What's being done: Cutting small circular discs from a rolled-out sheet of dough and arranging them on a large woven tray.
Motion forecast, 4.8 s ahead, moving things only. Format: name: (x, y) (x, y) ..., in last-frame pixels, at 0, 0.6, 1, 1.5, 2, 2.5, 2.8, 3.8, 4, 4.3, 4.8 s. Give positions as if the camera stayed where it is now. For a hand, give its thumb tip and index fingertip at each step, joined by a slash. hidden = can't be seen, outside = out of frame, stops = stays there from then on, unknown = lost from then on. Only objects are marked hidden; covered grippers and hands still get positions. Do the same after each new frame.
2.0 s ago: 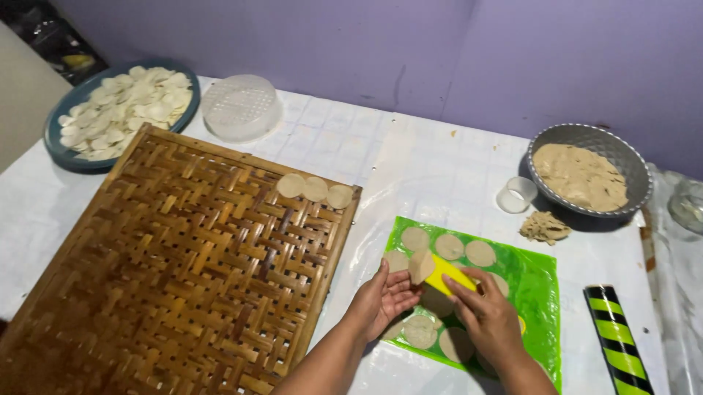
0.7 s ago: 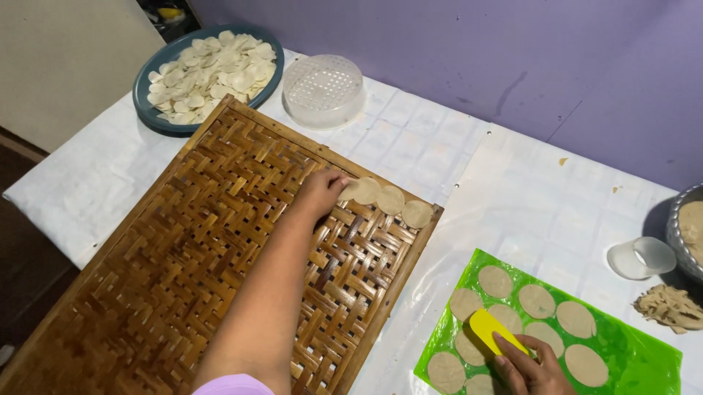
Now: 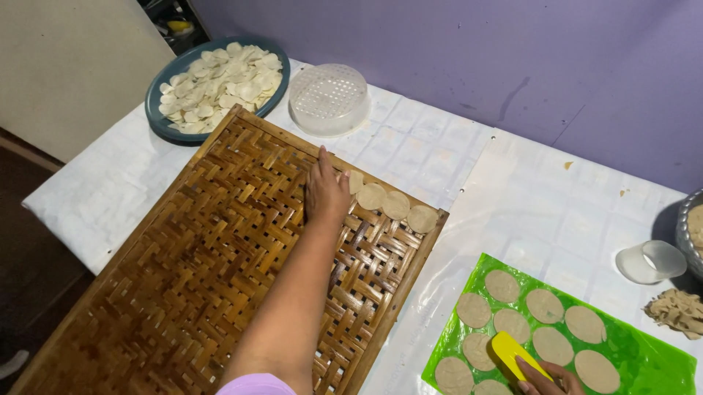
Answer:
yellow plastic spatula: (515, 357) outside outside outside outside outside outside (554, 389) (607, 391) outside (606, 373)
round dough disc: outside outside outside outside outside (461, 351) (371, 266) (317, 162) stops
round dough disc: (596, 371) (596, 371) (596, 371) (596, 371) (596, 371) (596, 371) (596, 371) (596, 371) (596, 371) (596, 371) (578, 343)
left hand: (349, 175)/(321, 146) (474, 390)/(466, 340) outside/(471, 347) outside/(472, 351) (485, 358)/(500, 366) (462, 345)/(462, 341) (369, 269)/(371, 264) (308, 155)/(298, 139) (341, 180)/(327, 158) (404, 279)/(398, 250) (471, 364)/(475, 341)
right hand: (521, 380)/(522, 360) outside outside outside outside outside outside outside/(570, 394) outside outside outside/(617, 384)

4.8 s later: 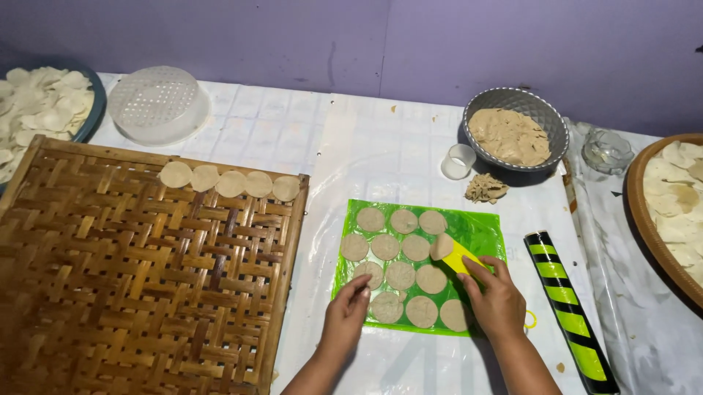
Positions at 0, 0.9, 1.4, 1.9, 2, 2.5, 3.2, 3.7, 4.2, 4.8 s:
yellow plastic spatula: (458, 258) (413, 283) (416, 277) (420, 270) (432, 264) (457, 238) (428, 242) (383, 276) (408, 275) (427, 277)
round dough disc: (440, 247) (226, 225) (167, 168) (158, 164) (153, 169) stops
round dough disc: (433, 222) (433, 222) (433, 222) (433, 222) (433, 222) (433, 222) (410, 236) (333, 256) (146, 193) (122, 159)
left hand: (368, 293)/(368, 275) (209, 232)/(215, 227) (148, 165)/(148, 162) (140, 160)/(117, 151) (156, 165)/(124, 150) (324, 268)/(320, 242) (353, 259)/(366, 254) (323, 255)/(324, 251) (127, 187)/(131, 184) (107, 148)/(110, 147)
right hand: (462, 279)/(467, 262) (422, 305)/(421, 285) unknown

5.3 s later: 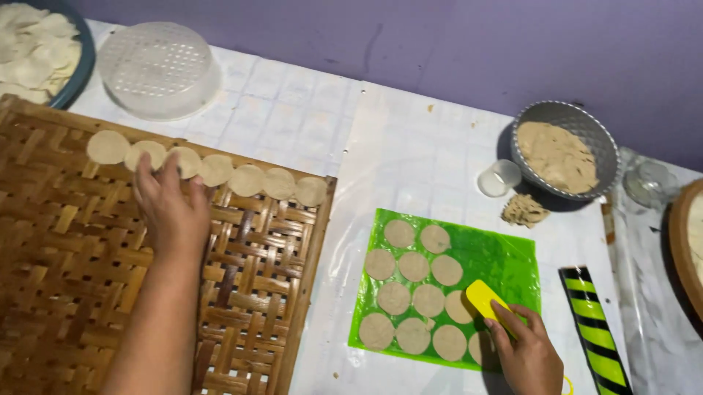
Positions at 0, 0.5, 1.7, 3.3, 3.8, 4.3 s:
yellow plastic spatula: (487, 301) (557, 369) outside hidden hidden hidden
round dough disc: hidden (529, 377) (514, 383) (84, 139) (85, 133) (70, 135)
left hand: (201, 182)/(178, 158) (393, 361)/(392, 330) (428, 368)/(428, 344) (58, 134)/(56, 127) (47, 135)/(48, 131) (92, 168)/(57, 151)
right hand: (490, 325)/(495, 306) (559, 392)/(566, 375) outside unknown

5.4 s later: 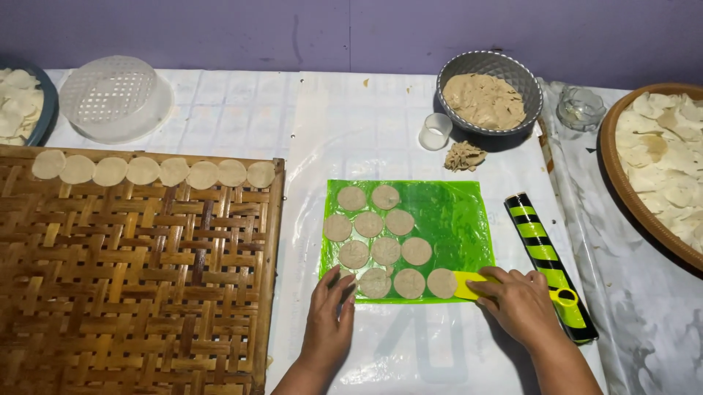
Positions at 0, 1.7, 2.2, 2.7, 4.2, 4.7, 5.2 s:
yellow plastic spatula: (470, 285) hidden hidden hidden (395, 286) (387, 271) (395, 264)
round dough disc: (442, 283) (2, 140) outside outside stops
round dough disc: (416, 251) (416, 251) (416, 251) (416, 251) (369, 280) (254, 220) (237, 195)
left hand: (352, 299)/(354, 278) outside outside (42, 166)/outside (356, 275)/(366, 274) (253, 221)/(252, 217) (224, 191)/(221, 187)

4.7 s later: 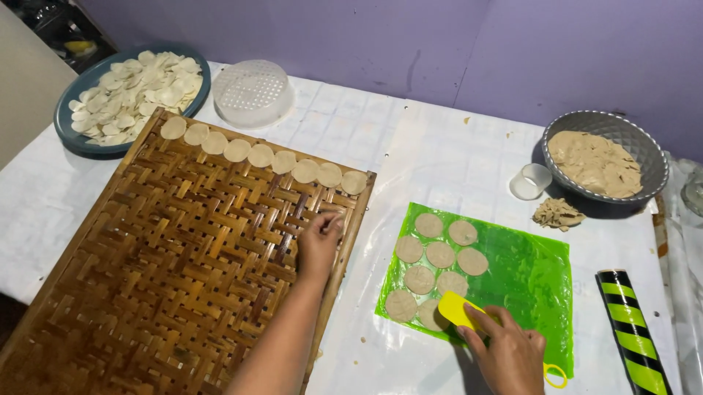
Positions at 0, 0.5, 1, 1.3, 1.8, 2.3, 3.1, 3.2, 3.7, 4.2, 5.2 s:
yellow plastic spatula: (459, 311) (467, 307) (503, 295) (494, 284) (469, 277) (444, 285) (449, 281) (450, 282) (478, 257) (471, 238) (439, 268)
round dough disc: (339, 224) (329, 197) stops
round dough disc: (472, 261) (472, 261) (472, 261) (472, 261) (446, 269) (340, 230) (304, 188) stops
round dough disc: (462, 233) (462, 233) (462, 233) (462, 233) (462, 233) (462, 233) (462, 233) (462, 233) (462, 233) (455, 230) (290, 189)
left hand: (343, 225)/(343, 220) (324, 192)/(322, 188) (327, 194)/(309, 177) (386, 252)/(377, 231) (414, 268)/(428, 273) (346, 230)/(345, 228) (293, 191)/(290, 187) (291, 191)/(289, 186) (304, 203)/(282, 190) (388, 244)/(387, 234) (285, 184)/(287, 183)
right hand: (462, 332)/(469, 309) (468, 327)/(478, 305) (501, 312)/(511, 297) (492, 302)/(501, 292) (469, 299)/(475, 275) (445, 304)/(453, 283) (452, 301)/(460, 281) (453, 300)/(461, 280) (477, 272)/(484, 266) (468, 255)/(477, 238) (442, 283)/(447, 267)

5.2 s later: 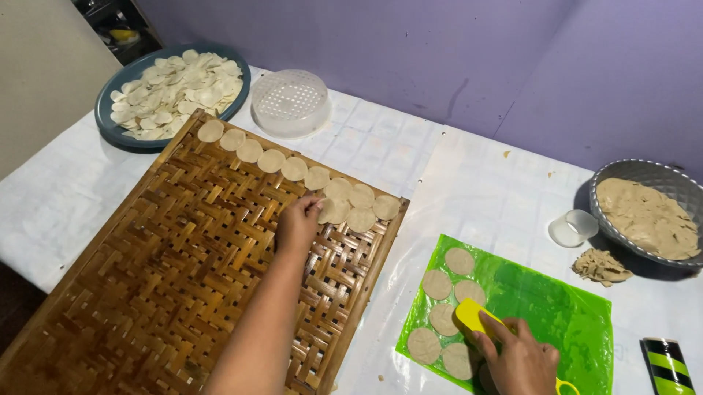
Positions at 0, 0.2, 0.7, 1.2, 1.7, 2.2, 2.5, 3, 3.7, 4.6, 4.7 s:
yellow plastic spatula: (476, 317) (478, 319) (523, 330) (502, 311) (480, 313) (472, 314) (474, 313) (481, 318) (482, 322) (483, 271) (476, 268)
round dough disc: (324, 208) (315, 200) stops
round dough disc: (469, 292) (469, 292) (469, 292) (469, 292) (450, 303) (389, 248) (382, 231) stops
left hand: (322, 206)/(323, 203) (308, 194)/(307, 191) (311, 203)/(297, 187) (406, 291)/(405, 273) (431, 300)/(445, 314) (391, 248)/(391, 243) (379, 228)/(376, 222) (368, 232)/(360, 217) (370, 235)/(362, 214) (387, 258)/(390, 248) (397, 264)/(402, 259)
right hand: (478, 335)/(485, 316) (481, 337)/(490, 317) (523, 350)/(531, 331) (508, 326)/(506, 315) (479, 336)/(482, 310) (474, 334)/(481, 313) (476, 334)/(482, 313) (484, 340)/(489, 319) (485, 344)/(491, 324) (479, 286)/(484, 271) (474, 285)/(479, 268)

